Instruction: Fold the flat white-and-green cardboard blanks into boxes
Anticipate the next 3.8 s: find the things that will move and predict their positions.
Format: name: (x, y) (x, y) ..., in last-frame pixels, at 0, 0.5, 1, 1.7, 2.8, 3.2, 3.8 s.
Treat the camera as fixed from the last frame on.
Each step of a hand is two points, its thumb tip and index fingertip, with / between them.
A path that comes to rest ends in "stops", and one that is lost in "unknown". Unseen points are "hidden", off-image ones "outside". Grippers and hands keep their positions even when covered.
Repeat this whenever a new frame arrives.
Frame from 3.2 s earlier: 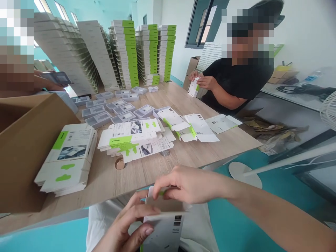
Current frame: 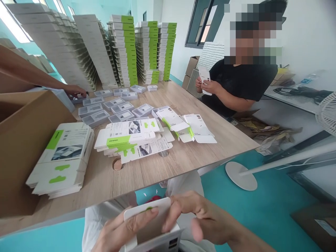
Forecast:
white-and-green cardboard box: (152, 235) (138, 170) (140, 168) (135, 158) (132, 158) (134, 156) (136, 150)
right hand: (189, 242)/(163, 242) (151, 174)/(150, 167) (157, 152)/(152, 168) (144, 144)/(142, 146) (146, 146)/(142, 145) (145, 146)/(143, 145) (147, 140)/(139, 140)

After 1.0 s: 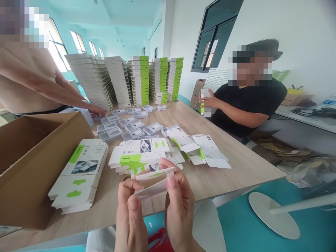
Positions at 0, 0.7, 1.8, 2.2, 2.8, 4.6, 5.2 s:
white-and-green cardboard box: (154, 190) (148, 180) (146, 181) (147, 177) (149, 171) (153, 182) (156, 188)
left hand: (132, 190)/(142, 189) (135, 170)/(140, 166) (138, 169)/(130, 171) (137, 169)/(134, 167) (137, 166)/(141, 163) (137, 171)/(143, 169) (145, 175)/(144, 170)
right hand: (169, 175)/(164, 191) (158, 166)/(155, 167) (160, 168)/(156, 166) (158, 167)/(156, 166) (160, 161)/(152, 160) (165, 170)/(158, 167) (169, 160)/(159, 156)

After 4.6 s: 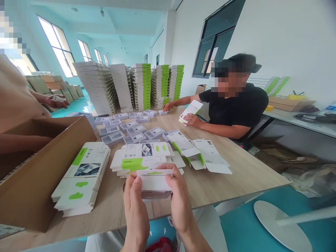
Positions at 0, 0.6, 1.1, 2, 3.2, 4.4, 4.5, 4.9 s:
white-and-green cardboard box: (154, 184) (156, 190) (154, 203) (154, 198) (201, 148) (190, 138) stops
white-and-green cardboard box: (142, 154) (142, 154) (142, 154) (142, 154) (143, 154) (148, 182) (149, 184) (159, 198)
left hand: (139, 173)/(144, 171) (147, 178)/(145, 173) (140, 172)/(142, 174) (152, 185)/(151, 183) (138, 166)/(139, 158) (129, 182)/(127, 186) (130, 186)/(129, 189) unknown
right hand: (166, 173)/(158, 169) (170, 164)/(159, 159) (164, 173)/(159, 162) (174, 174)/(166, 167) (211, 144)/(212, 145) (174, 177)/(183, 158) (171, 173)/(177, 156) (165, 172)/(172, 176)

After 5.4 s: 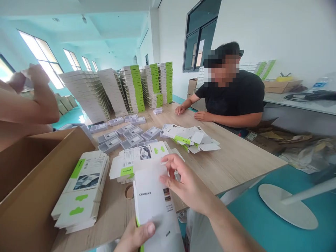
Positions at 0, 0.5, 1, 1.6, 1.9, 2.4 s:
white-and-green cardboard box: (156, 209) (147, 204) (148, 199) (150, 205) (151, 204) (155, 206)
left hand: (151, 218)/(161, 214) (143, 195)/(143, 190) (138, 194)/(137, 195) (136, 192)/(141, 194) (133, 192)/(140, 194) (143, 196)/(133, 182)
right hand: (159, 173)/(161, 163) (161, 195)/(161, 179) (161, 193)/(149, 187) (163, 189)/(153, 195) (163, 192)/(156, 198) (167, 185)/(161, 173)

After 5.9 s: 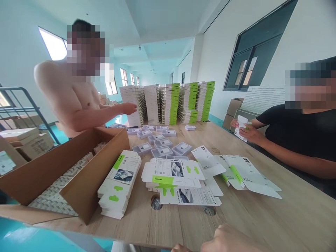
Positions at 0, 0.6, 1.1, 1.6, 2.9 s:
white-and-green cardboard box: hidden hidden outside outside (196, 238)

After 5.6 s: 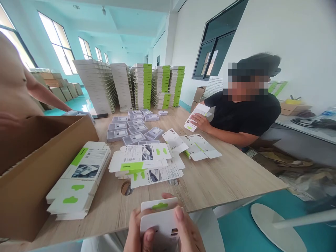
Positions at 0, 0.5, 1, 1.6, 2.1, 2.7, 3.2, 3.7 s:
white-and-green cardboard box: hidden (156, 210) (148, 201) (147, 203) (147, 199) (148, 190) (151, 188) (151, 192)

